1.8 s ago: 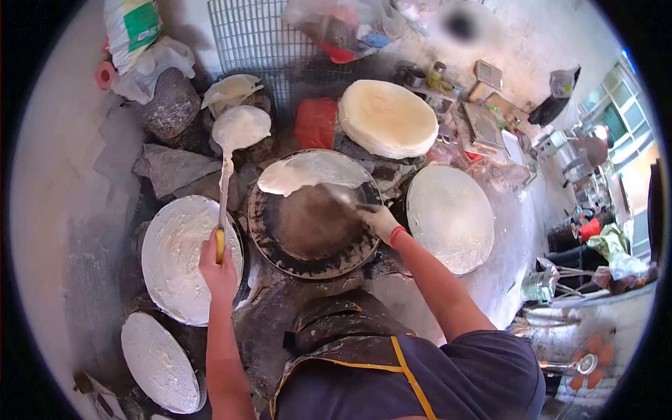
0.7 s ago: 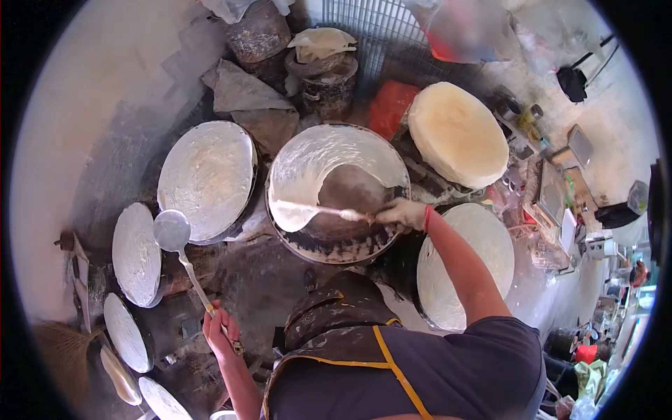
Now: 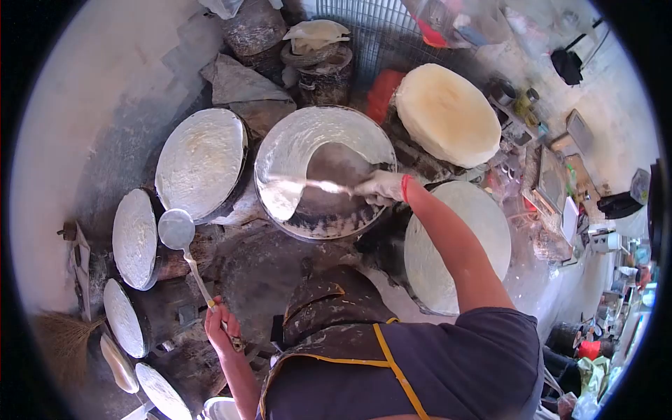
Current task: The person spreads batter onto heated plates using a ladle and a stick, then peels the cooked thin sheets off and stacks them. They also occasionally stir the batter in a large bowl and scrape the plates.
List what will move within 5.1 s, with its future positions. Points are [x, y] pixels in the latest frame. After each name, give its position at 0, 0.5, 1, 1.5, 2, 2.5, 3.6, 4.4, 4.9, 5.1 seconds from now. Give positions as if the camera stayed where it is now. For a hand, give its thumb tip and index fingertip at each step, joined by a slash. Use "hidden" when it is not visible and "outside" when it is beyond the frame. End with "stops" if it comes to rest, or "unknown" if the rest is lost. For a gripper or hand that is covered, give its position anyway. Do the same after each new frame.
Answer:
long-handled metal ladle: [191, 262] [178, 273] [157, 296] [168, 300] [230, 313] [262, 305] [241, 283] [274, 285] [299, 235] [265, 251]
flat wooden spreading stick: [338, 189] [351, 228] [268, 256] [286, 249] [364, 262] [351, 261] [357, 212] [369, 184] [334, 250] [367, 259]
left hand: [214, 307]/[217, 297] [189, 315]/[194, 304] [164, 331]/[168, 327] [178, 336]/[182, 332] [239, 355]/[245, 350] [267, 351]/[272, 344] [236, 325]/[243, 321] [271, 319]/[275, 322] [311, 265]/[305, 266] [267, 287]/[263, 298]
right hand: [358, 183]/[358, 188] [351, 256]/[347, 250] [257, 267]/[267, 260] [281, 263]/[286, 260] [362, 275]/[361, 271] [361, 279]/[364, 269] [359, 229]/[363, 219] [376, 196]/[374, 191] [339, 268]/[336, 260] [367, 263]/[364, 251]

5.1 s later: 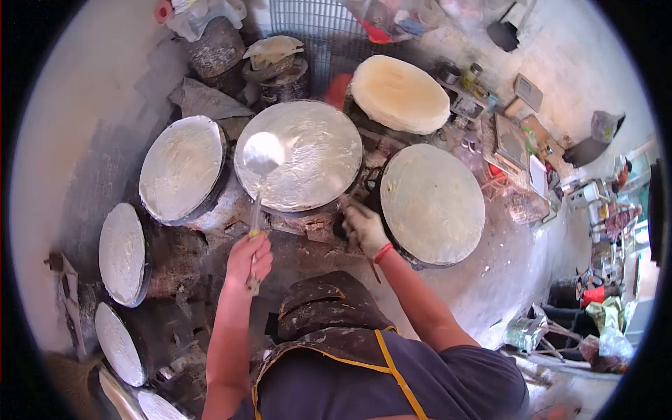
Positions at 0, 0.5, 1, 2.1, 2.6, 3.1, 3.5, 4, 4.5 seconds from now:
long-handled metal ladle: [257, 197] [216, 261] [123, 334] [119, 360] [110, 336] [102, 311] [104, 314] [104, 310] [121, 267]
flat wooden spreading stick: [349, 208] [325, 187] [130, 242] [70, 226] [63, 124] [131, 205] [136, 212] [133, 145] outside
thin round pancake sheet: [122, 254] [122, 254] [122, 254] [107, 237] [106, 150] [161, 167] [162, 170] [162, 163] [235, 52]
thin round pancake sheet: [181, 168] [181, 168] [181, 168] [181, 168] [181, 168] [179, 166] [178, 164] [176, 162] [248, 54]
left hand: [262, 234]/[259, 246] [227, 293]/[228, 301] [139, 349]/[139, 346] [132, 372]/[131, 367] [122, 351]/[121, 347] [111, 330]/[111, 324] [113, 333]/[114, 328] [115, 328]/[115, 324] [132, 291]/[134, 286]
right hand: [349, 209]/[344, 202] [329, 196]/[328, 196] [137, 253]/[140, 247] [80, 237]/[84, 233] [72, 134]/[76, 127] [139, 196]/[141, 195] [140, 214]/[142, 205] [142, 156]/[145, 156] [248, 2]/[253, 1]

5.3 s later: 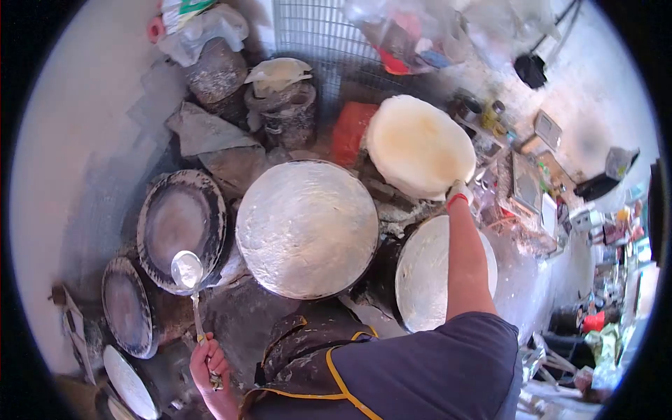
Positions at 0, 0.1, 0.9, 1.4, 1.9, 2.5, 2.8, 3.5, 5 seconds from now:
long-handled metal ladle: [195, 302] [191, 313] outside outside outside outside outside outside [141, 210]
flat wooden spreading stick: hidden hidden outside outside outside outside outside [185, 394] [187, 245]
left hand: [203, 342]/[208, 334] [202, 349]/[206, 341] outside outside outside outside outside outside [140, 249]/[136, 236]
right hand: [458, 177]/[454, 180] [457, 177]/[452, 176] outside outside outside outside outside [197, 394]/[188, 391] [182, 252]/[189, 246]

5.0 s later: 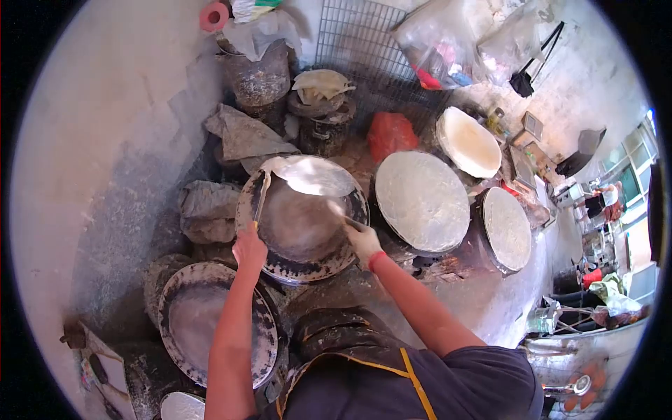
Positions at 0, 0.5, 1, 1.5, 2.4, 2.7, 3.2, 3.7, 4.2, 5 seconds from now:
long-handled metal ladle: [265, 189] [244, 213] [243, 258] [217, 276] [316, 295] [312, 297] [242, 368] [238, 418] [303, 393] [356, 336]
flat wooden spreading stick: [346, 218] [316, 210] [307, 221] [321, 190] [333, 221] [350, 223] [298, 312] [335, 292] [346, 295] [390, 258]
left hand: [257, 240]/[251, 224] [226, 273]/[225, 244] [237, 321]/[230, 296] [268, 320]/[259, 314] [350, 344]/[337, 339] [338, 346]/[326, 340] [292, 416]/[298, 403] outside [357, 417]/[352, 411] [396, 372]/[391, 367]
right hand: [345, 226]/[343, 222] [325, 220]/[325, 213] [325, 221]/[319, 218] [326, 199]/[324, 201] [350, 212]/[346, 216] [368, 222]/[361, 223] [309, 316]/[305, 314] [328, 298]/[324, 301] [356, 294]/[355, 298] [399, 261]/[393, 258]

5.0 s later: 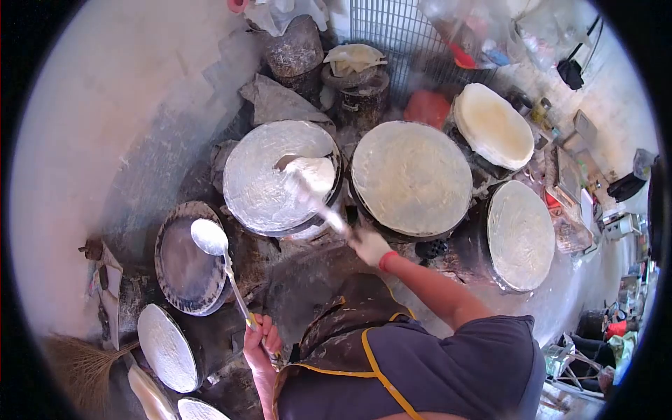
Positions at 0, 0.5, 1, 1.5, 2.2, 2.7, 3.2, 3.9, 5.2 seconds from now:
long-handled metal ladle: [229, 271] [236, 280] [265, 260] [263, 254] [237, 215] [171, 248] [168, 240] [154, 263] [127, 328]
flat wooden spreading stick: [340, 226] [330, 200] [315, 182] [319, 159] [331, 181] [271, 222] [204, 248] [180, 254] [178, 258]
left hand: [256, 326]/[258, 321] [249, 324]/[251, 318] [267, 302]/[274, 301] [273, 290]/[274, 293] [245, 257]/[251, 259] [199, 287]/[200, 288] [181, 275]/[176, 270] [166, 304]/[154, 287] [154, 342]/[154, 338]
right hand: [346, 231]/[348, 228] [322, 216]/[323, 207] [320, 188]/[320, 185] [318, 168]/[316, 173] [334, 202]/[331, 198] [281, 233]/[279, 227] [210, 261]/[214, 255] [185, 261]/[189, 258] [185, 254]/[187, 254]

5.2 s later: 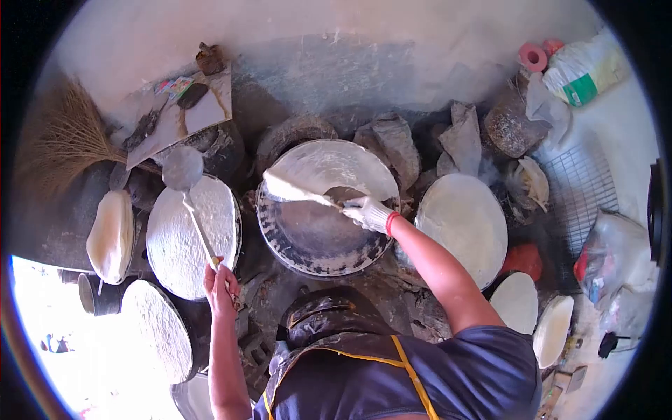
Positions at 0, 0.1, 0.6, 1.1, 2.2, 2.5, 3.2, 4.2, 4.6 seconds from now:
long-handled metal ladle: [191, 210] [187, 230] [186, 304] [204, 324] [179, 359] [185, 362] [288, 368] [279, 343] [295, 339]
flat wooden spreading stick: [332, 203] [338, 213] [361, 197] [356, 188] [299, 297] [315, 291] [395, 283] [399, 258] [397, 246]
left hand: [221, 266]/[223, 258] [219, 281]/[221, 274] [225, 337]/[222, 331] [242, 354]/[238, 346] [199, 394]/[201, 387] [204, 397]/[206, 388] [303, 407]/[303, 399] [286, 386]/[289, 380] [299, 375]/[300, 372]
right hand: [348, 212]/[344, 211] [356, 216]/[353, 216] [372, 202]/[370, 206] [369, 198]/[366, 201] [291, 305]/[292, 301] [309, 296]/[306, 304] [395, 293]/[388, 301] [400, 269]/[395, 260] [397, 260]/[395, 252]

